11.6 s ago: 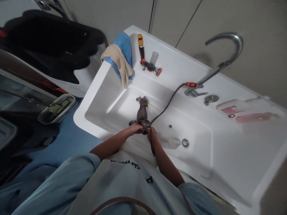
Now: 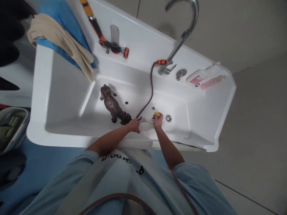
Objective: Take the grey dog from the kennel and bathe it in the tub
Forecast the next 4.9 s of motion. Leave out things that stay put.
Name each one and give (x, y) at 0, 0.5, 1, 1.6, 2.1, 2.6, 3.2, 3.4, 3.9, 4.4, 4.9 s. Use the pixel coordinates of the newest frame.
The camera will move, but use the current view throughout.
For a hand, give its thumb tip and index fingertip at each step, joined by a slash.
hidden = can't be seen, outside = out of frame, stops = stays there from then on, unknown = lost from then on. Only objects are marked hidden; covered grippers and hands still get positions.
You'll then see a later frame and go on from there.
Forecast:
brown hose with orange connector: (145, 106) (145, 106) (145, 106) (145, 106) (145, 106) (145, 106) (145, 106) (145, 106) (145, 106) (148, 100) (144, 104)
white plastic squeeze bottle: (145, 127) (144, 124) (145, 125) (145, 124) (145, 124) (143, 124) (142, 123) (140, 125) (140, 116) (145, 113) (137, 112)
yellow bottle cap: (157, 113) (153, 113) (156, 112) (156, 111) (154, 112) (149, 112) (150, 110) (158, 110) hidden hidden hidden
left hand: (139, 133)/(139, 124) (139, 131)/(138, 123) (139, 132)/(140, 123) (139, 132)/(140, 123) (139, 131)/(139, 122) (137, 131)/(138, 122) (136, 130)/(137, 121) (133, 131)/(133, 122) (137, 126)/(139, 115) (144, 123)/(145, 112) (131, 118)/(132, 109)
right hand: (158, 111)/(158, 114) (152, 112)/(153, 113) (155, 108)/(156, 114) (156, 110)/(156, 115) (156, 109)/(156, 114) (150, 110)/(152, 113) (149, 110)/(151, 112) (158, 106)/(157, 110) (168, 72)/(170, 71) (143, 109)/(144, 107) unknown

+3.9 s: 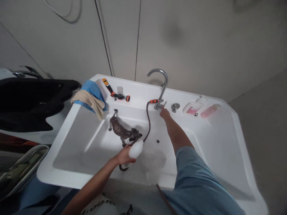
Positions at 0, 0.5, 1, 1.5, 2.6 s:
brown hose with orange connector: (148, 134) (148, 133) (144, 137) (139, 142) (139, 141)
white plastic squeeze bottle: (136, 150) (141, 148) (134, 146) (132, 151) (129, 155)
left hand: (134, 162)/(137, 149) (141, 159)/(143, 146) (129, 153)/(130, 143) (128, 159)/(131, 149) (127, 154)/(129, 154)
right hand: (160, 108)/(162, 107) (141, 142)/(142, 140) unknown

